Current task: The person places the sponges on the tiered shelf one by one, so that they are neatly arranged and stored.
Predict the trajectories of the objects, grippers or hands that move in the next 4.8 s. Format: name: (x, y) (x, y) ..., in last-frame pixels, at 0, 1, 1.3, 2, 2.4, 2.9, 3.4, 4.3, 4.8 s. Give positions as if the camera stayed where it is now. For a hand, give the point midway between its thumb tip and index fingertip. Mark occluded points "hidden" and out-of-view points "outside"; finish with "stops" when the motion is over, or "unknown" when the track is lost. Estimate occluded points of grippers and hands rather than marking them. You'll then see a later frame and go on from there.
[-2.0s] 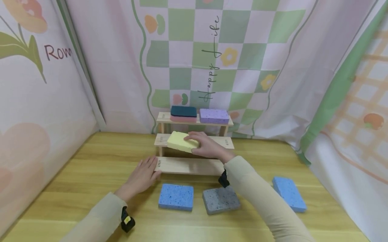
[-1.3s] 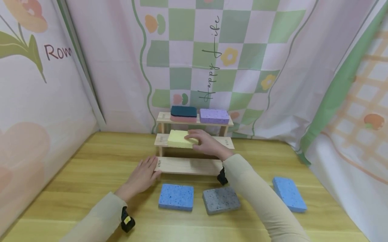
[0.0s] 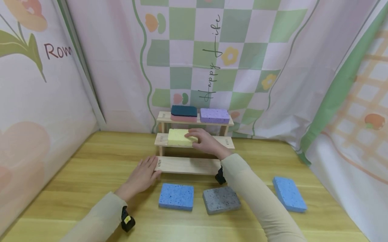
right hand: (196, 139) (203, 140) (211, 142) (234, 149) (246, 152) (261, 158) (275, 166) (289, 186) (292, 190)

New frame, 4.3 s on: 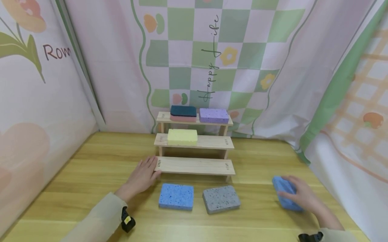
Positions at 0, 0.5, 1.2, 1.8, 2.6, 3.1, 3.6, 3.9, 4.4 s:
blue sponge: (288, 194) (288, 194) (288, 193) (283, 187) (270, 165) (263, 155) (251, 147) (242, 144) (229, 140)
right hand: (288, 185) (292, 189) (292, 190) (291, 185) (281, 169) (273, 161) (262, 152) (253, 148) (240, 144)

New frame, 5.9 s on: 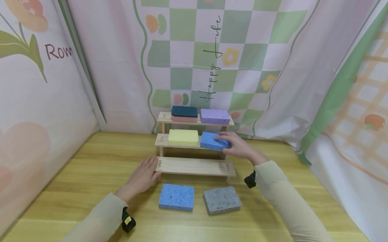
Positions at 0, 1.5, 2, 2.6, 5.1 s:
right hand: (226, 144) (226, 141) (230, 141) (233, 154) (233, 203)

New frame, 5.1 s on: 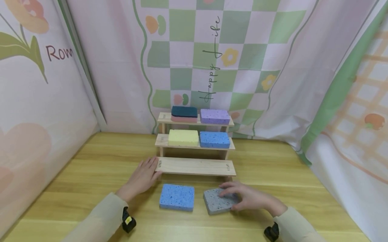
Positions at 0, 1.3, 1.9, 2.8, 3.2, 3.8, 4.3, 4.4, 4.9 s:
gray speckled sponge: (222, 200) (216, 189) (202, 179) (188, 168) (184, 165) (181, 163) stops
right hand: (233, 203) (226, 191) (213, 181) (197, 170) (194, 168) (190, 165) stops

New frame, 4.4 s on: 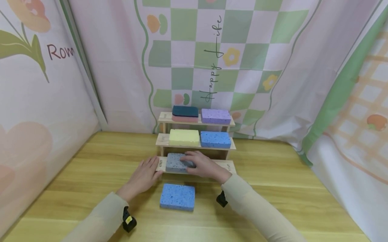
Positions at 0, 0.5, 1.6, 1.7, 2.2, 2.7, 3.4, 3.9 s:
right hand: (190, 164) (191, 165) (195, 167) (195, 169) (193, 184) (191, 197) (190, 204) (191, 204)

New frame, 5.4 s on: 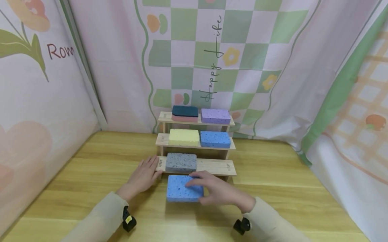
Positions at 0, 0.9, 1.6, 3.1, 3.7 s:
blue sponge: (185, 188) (201, 170) (213, 164) (217, 165) hidden
right hand: (200, 193) (215, 176) (226, 169) (230, 170) unknown

